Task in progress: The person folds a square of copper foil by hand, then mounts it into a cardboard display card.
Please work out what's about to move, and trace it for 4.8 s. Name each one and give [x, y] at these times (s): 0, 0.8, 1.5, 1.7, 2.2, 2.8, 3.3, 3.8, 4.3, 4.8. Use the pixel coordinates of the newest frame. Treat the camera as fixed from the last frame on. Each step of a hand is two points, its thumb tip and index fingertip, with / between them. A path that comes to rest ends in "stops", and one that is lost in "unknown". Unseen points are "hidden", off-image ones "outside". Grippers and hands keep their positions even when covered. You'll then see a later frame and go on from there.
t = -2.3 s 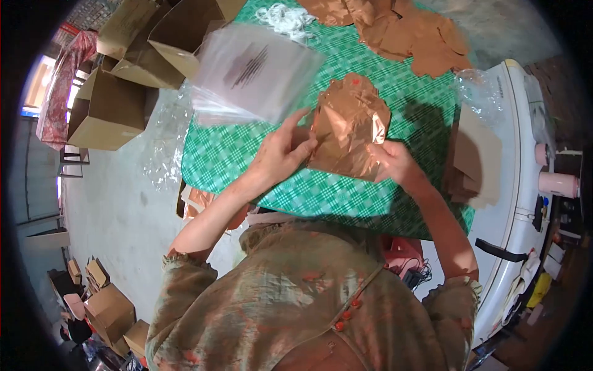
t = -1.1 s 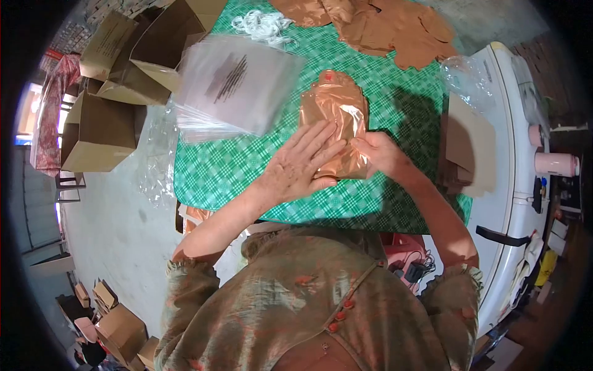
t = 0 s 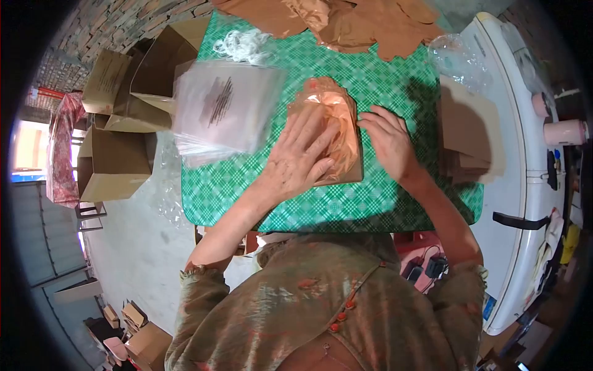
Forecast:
left hand: [333, 163]/[336, 124] [336, 159]/[340, 125] [334, 158]/[342, 126] [336, 159]/[341, 126] [337, 159]/[340, 123] [340, 162]/[347, 129] [339, 161]/[346, 130] [338, 160]/[345, 130] [329, 154]/[341, 125] [329, 154]/[337, 124]
right hand: [370, 135]/[363, 123] [354, 160]/[343, 140] [366, 182]/[358, 172] [372, 187]/[370, 179] [340, 111]/[352, 114] [343, 104]/[350, 101] [342, 120]/[342, 112] [335, 114]/[330, 84] [351, 194]/[348, 156] [339, 188]/[340, 152]

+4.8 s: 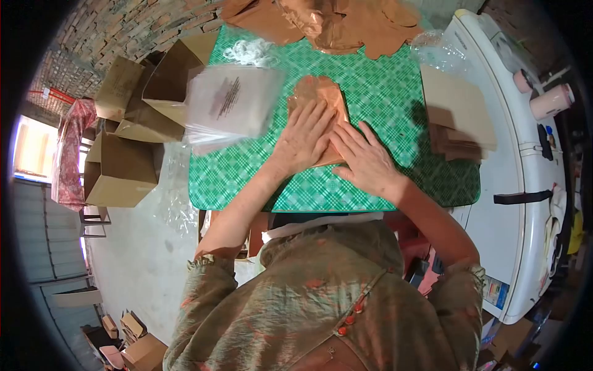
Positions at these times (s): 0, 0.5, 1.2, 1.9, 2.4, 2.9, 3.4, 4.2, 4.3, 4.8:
copper foil balloon: [319, 122] [322, 122] [322, 122] [322, 121] [321, 120] [318, 119] [321, 121] [321, 118] [320, 118] [322, 101]
left hand: [325, 137]/[331, 109] [325, 137]/[331, 108] [329, 141]/[338, 114] [330, 141]/[338, 117] [331, 141]/[337, 112] [331, 143]/[332, 114] [332, 145]/[336, 114] [332, 143]/[334, 109] [333, 142]/[332, 106] [320, 123]/[294, 74]
right hand: [336, 167]/[335, 133] [342, 105]/[348, 105] [337, 93]/[337, 91] [342, 89]/[340, 87] [339, 141]/[343, 111] [323, 134]/[319, 103] [332, 102]/[334, 78] [322, 89]/[330, 90] [321, 89]/[328, 90] [332, 84]/[326, 80]

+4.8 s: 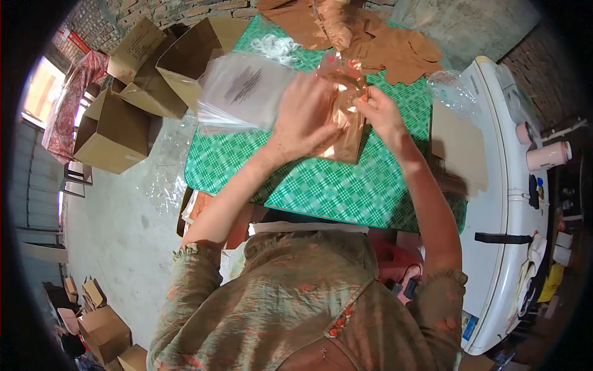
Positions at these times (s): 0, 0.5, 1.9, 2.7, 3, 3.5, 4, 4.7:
copper foil balloon: [341, 111] [330, 184] [334, 189] [334, 195] [333, 195] [328, 196] stops
left hand: [334, 131]/[323, 79] [304, 194]/[327, 165] [342, 174]/[355, 146] [341, 175]/[355, 148] [341, 177]/[354, 148] [337, 178]/[356, 154] [336, 182]/[356, 159] [335, 184]/[356, 160]
right hand: [353, 98]/[348, 93] [365, 202]/[357, 183] [371, 200]/[365, 175] [358, 224]/[365, 184] [354, 228]/[348, 201] [347, 221]/[339, 207] [338, 219]/[330, 207] [341, 218]/[336, 208]

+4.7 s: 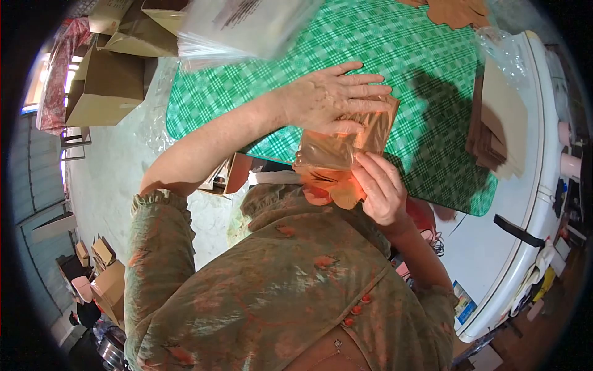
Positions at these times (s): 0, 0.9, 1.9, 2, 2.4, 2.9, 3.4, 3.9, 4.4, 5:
copper foil balloon: [345, 148] [350, 130] [353, 115] [353, 115] [354, 113] [351, 114] [354, 110] stops
left hand: [360, 135]/[390, 107] [306, 179]/[320, 147] [320, 149]/[312, 142] [319, 144]/[311, 139] [319, 144]/[308, 135] [313, 130]/[307, 131] [340, 181]/[362, 136] [336, 182]/[368, 128] [342, 177]/[365, 127] [351, 177]/[373, 122]
right hand: [362, 179]/[358, 167] [367, 176]/[362, 163] [377, 157]/[382, 156] [377, 156]/[382, 156] [376, 154]/[384, 153] [375, 150]/[383, 151] [374, 149]/[383, 147] [376, 141]/[383, 142] [367, 172]/[383, 141] [346, 175]/[371, 133]

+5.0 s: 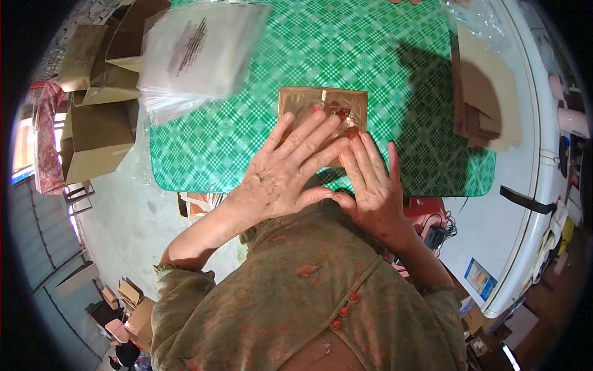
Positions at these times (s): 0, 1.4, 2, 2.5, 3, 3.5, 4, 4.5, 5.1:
copper foil balloon: [322, 126] [312, 125] [317, 124] [321, 125] [323, 126] [319, 156] [317, 171] [320, 168] [318, 165]
left hand: [333, 197]/[344, 137] [334, 181]/[336, 140] [334, 179]/[343, 135] [336, 179]/[349, 131] [333, 178]/[348, 131] [321, 211]/[343, 169] [304, 198]/[337, 184] [310, 201]/[337, 177] [294, 189]/[312, 173]
right hand: [330, 194]/[347, 145] [314, 134]/[303, 91] [328, 118]/[309, 88] [365, 107]/[362, 88] [358, 89]/[365, 82] [362, 132]/[367, 123] [354, 165]/[355, 145] [344, 205]/[337, 195] [351, 198]/[354, 171]

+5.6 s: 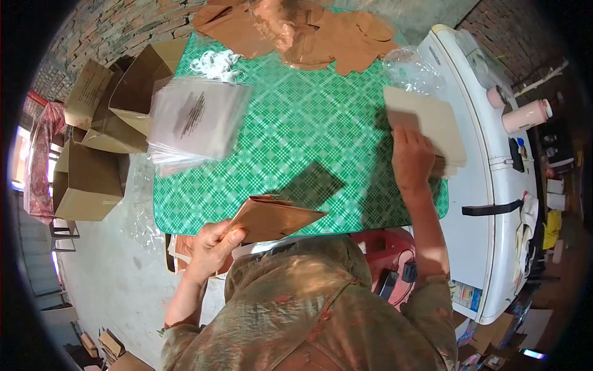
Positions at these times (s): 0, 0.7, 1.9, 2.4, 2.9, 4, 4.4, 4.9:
copper foil balloon: [273, 218] [238, 204] [268, 190] [306, 160] [312, 175] [314, 166] stops
cardboard display card: [424, 125] [305, 150] [314, 148] [312, 162] stops
left hand: [242, 232]/[245, 232] [213, 220]/[221, 216] [240, 195]/[247, 187] [291, 146]/[293, 148] [309, 140]/[311, 149] [288, 144]/[295, 138] [290, 150]/[297, 146] [283, 141]/[293, 145]
right hand: [396, 139]/[398, 127] [283, 160]/[285, 154] [323, 134]/[329, 132] [350, 153]/[348, 139] [329, 138]/[325, 142] [328, 128]/[328, 131] stops

